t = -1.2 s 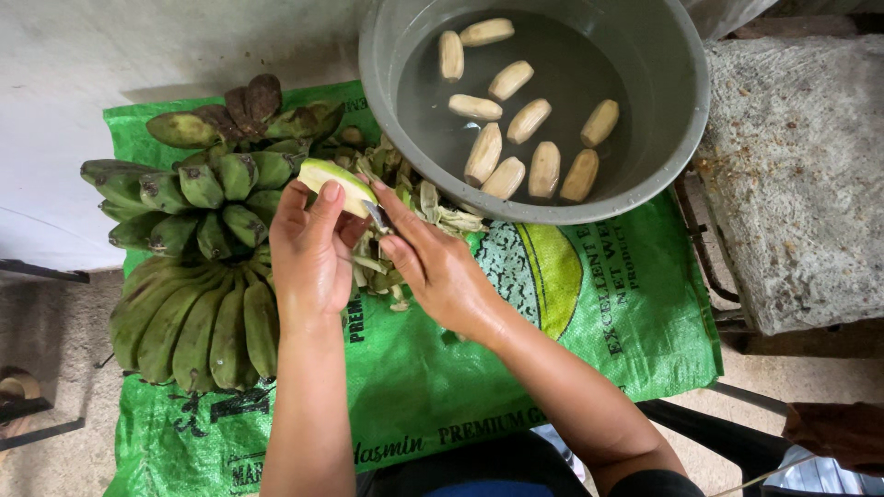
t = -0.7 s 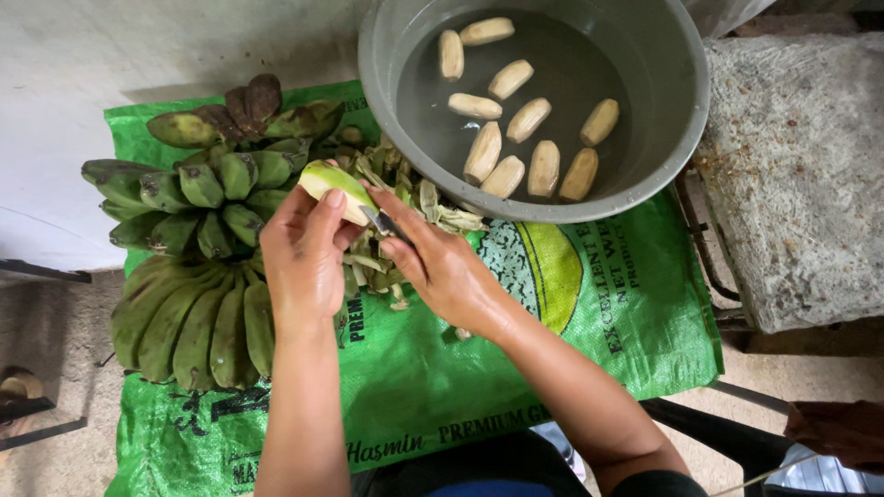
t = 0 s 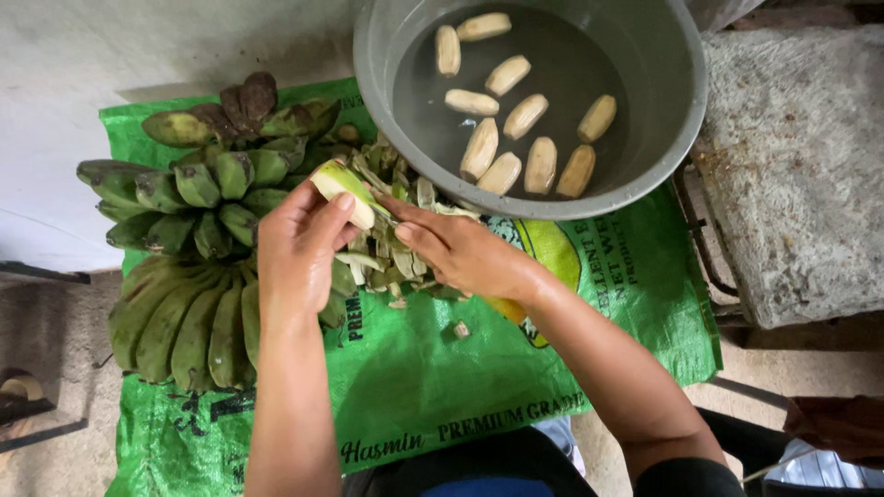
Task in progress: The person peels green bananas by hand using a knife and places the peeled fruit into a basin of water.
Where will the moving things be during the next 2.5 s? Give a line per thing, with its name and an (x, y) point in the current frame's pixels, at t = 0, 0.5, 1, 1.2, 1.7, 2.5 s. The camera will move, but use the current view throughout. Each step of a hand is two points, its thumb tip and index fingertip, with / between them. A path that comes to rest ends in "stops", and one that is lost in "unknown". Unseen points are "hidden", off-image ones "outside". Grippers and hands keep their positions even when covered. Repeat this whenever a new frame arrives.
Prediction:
partly peeled green banana: (344, 192) (341, 188) (341, 193) (349, 198) (358, 214) (362, 201)
left hand: (345, 199)/(342, 171) (348, 201)/(329, 157) (353, 207)/(329, 166) (366, 215)/(337, 173) (363, 231)/(356, 185) (371, 219)/(355, 182)
right hand: (397, 233)/(381, 195) (387, 239)/(377, 175) (387, 237)/(375, 177) (382, 228)/(372, 172) (406, 241)/(383, 211) (394, 239)/(384, 178)

